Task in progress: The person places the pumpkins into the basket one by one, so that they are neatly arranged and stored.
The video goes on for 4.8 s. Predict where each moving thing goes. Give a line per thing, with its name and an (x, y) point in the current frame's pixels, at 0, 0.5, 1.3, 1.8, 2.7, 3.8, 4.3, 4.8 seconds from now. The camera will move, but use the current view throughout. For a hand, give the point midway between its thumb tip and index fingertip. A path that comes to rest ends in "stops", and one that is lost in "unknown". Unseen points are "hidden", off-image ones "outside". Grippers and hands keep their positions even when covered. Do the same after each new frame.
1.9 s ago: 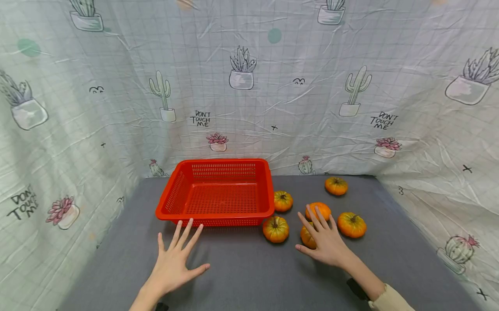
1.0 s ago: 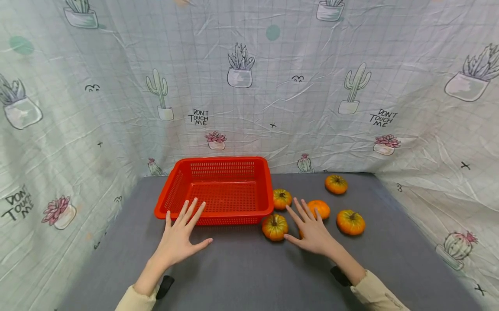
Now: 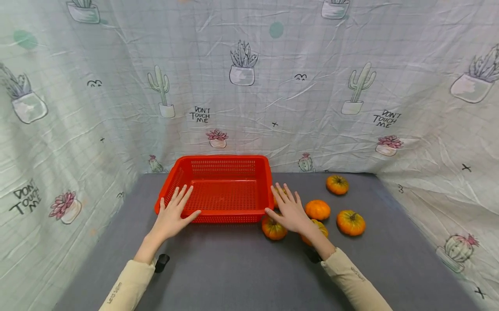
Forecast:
left hand: (195, 200) (179, 197) (171, 195) stops
right hand: (267, 198) (261, 196) (261, 197) (262, 198) (278, 208) (348, 216) (350, 212) (342, 220)

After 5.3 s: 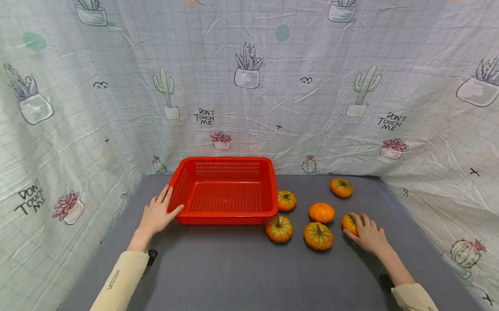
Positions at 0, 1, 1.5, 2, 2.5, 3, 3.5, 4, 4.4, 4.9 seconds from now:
small orange-green pumpkin: (355, 225) (355, 225) (348, 217) (340, 214) (322, 211) (304, 202) (294, 194) (285, 187) (276, 182) (268, 175)
right hand: (345, 224) (346, 223) (339, 216) (331, 215) (314, 211) (295, 203) (285, 194) (275, 186) (267, 181) (259, 176)

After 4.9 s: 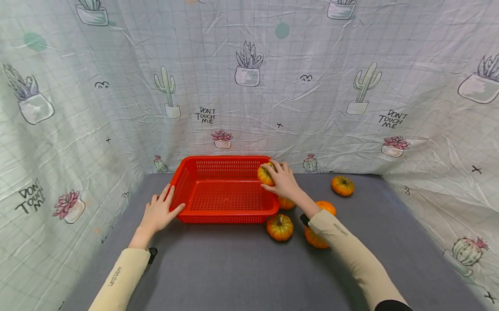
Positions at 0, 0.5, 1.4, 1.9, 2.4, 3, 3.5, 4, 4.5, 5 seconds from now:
small orange-green pumpkin: (268, 174) (262, 170) (256, 172) (256, 177) (253, 180) stops
right hand: (260, 175) (253, 171) (248, 173) (248, 178) (247, 182) (247, 188) (248, 186) (248, 185) (252, 184) (256, 185)

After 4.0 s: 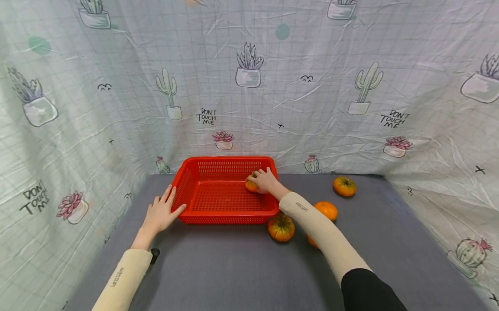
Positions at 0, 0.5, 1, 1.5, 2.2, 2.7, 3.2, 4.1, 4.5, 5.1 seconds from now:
right hand: (249, 185) (253, 184) (257, 186) (260, 192) (281, 199) (297, 199) (317, 195) (346, 186) (345, 182) (342, 179)

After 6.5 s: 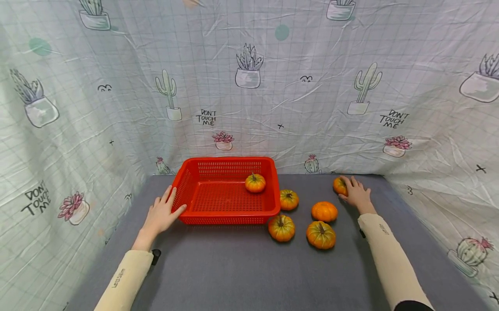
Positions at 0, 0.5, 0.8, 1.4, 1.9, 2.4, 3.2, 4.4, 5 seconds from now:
small orange-green pumpkin: (344, 186) (343, 187) (343, 188) (346, 190) (344, 192) (341, 195) (325, 196) (296, 196) (285, 197)
right hand: (340, 186) (341, 187) (340, 188) (342, 190) (341, 193) (336, 196) (321, 198) (291, 199) (278, 199)

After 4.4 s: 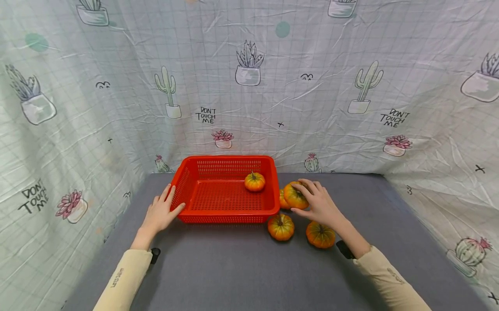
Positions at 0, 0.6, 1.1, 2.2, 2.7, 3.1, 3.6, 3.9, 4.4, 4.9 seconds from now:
small orange-green pumpkin: (296, 195) (285, 196) (276, 193) (261, 192) (259, 191) (258, 192) (257, 193) (255, 193) stops
right hand: (291, 198) (278, 198) (270, 196) (254, 193) (252, 193) (250, 196) (249, 195) (248, 197) stops

